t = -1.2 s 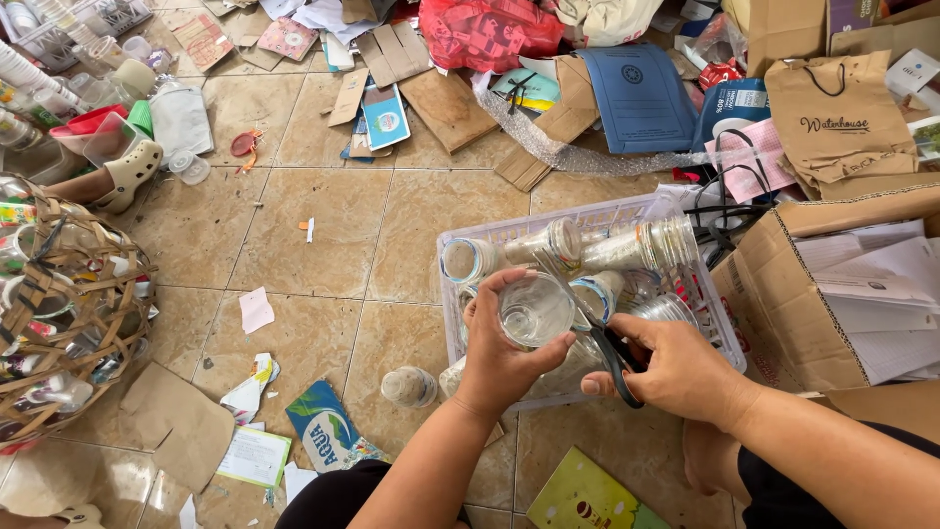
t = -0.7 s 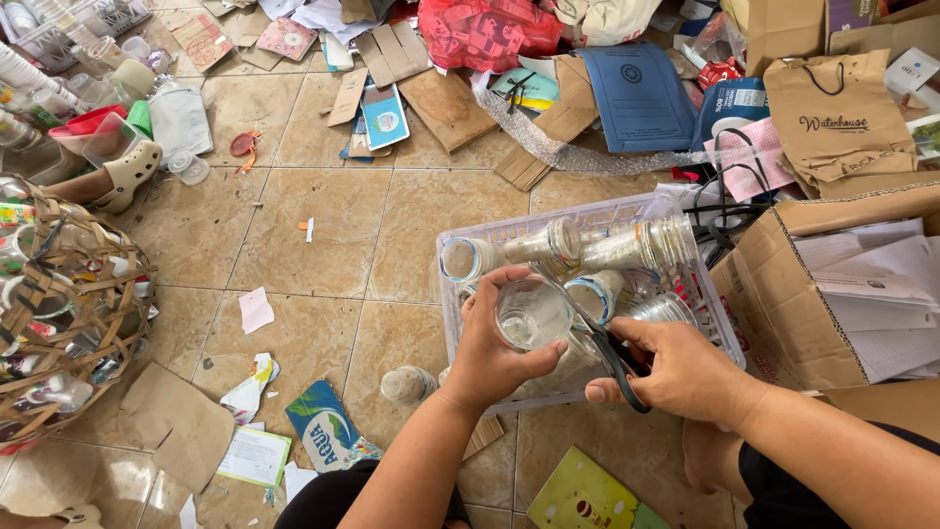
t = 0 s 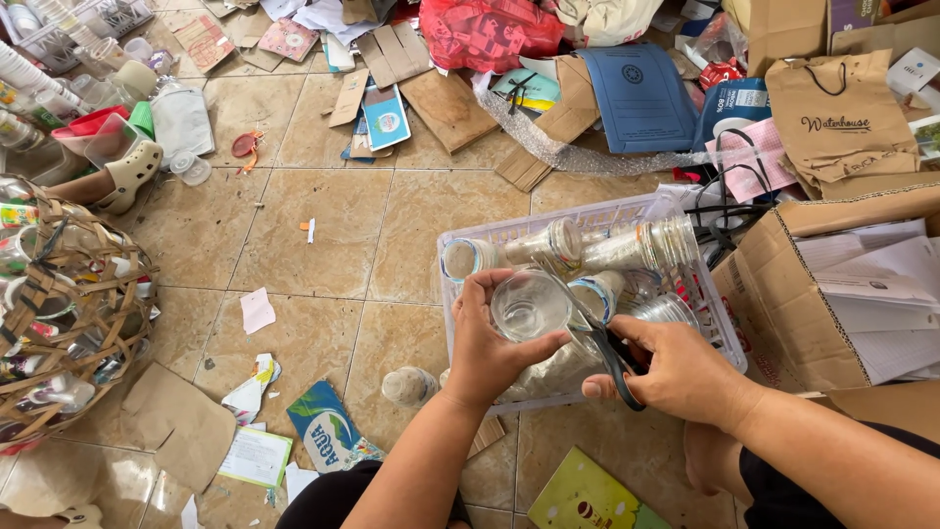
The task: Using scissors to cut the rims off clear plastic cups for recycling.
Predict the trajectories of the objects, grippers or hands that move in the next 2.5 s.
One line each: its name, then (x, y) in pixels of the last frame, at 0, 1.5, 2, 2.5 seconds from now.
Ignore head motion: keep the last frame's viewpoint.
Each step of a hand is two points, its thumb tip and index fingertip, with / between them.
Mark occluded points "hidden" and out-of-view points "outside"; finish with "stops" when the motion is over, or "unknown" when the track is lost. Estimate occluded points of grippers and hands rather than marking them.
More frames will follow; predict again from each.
left hand: (568, 342)/(509, 276) (567, 354)/(527, 279) (557, 357)/(517, 280) (556, 359)/(513, 285)

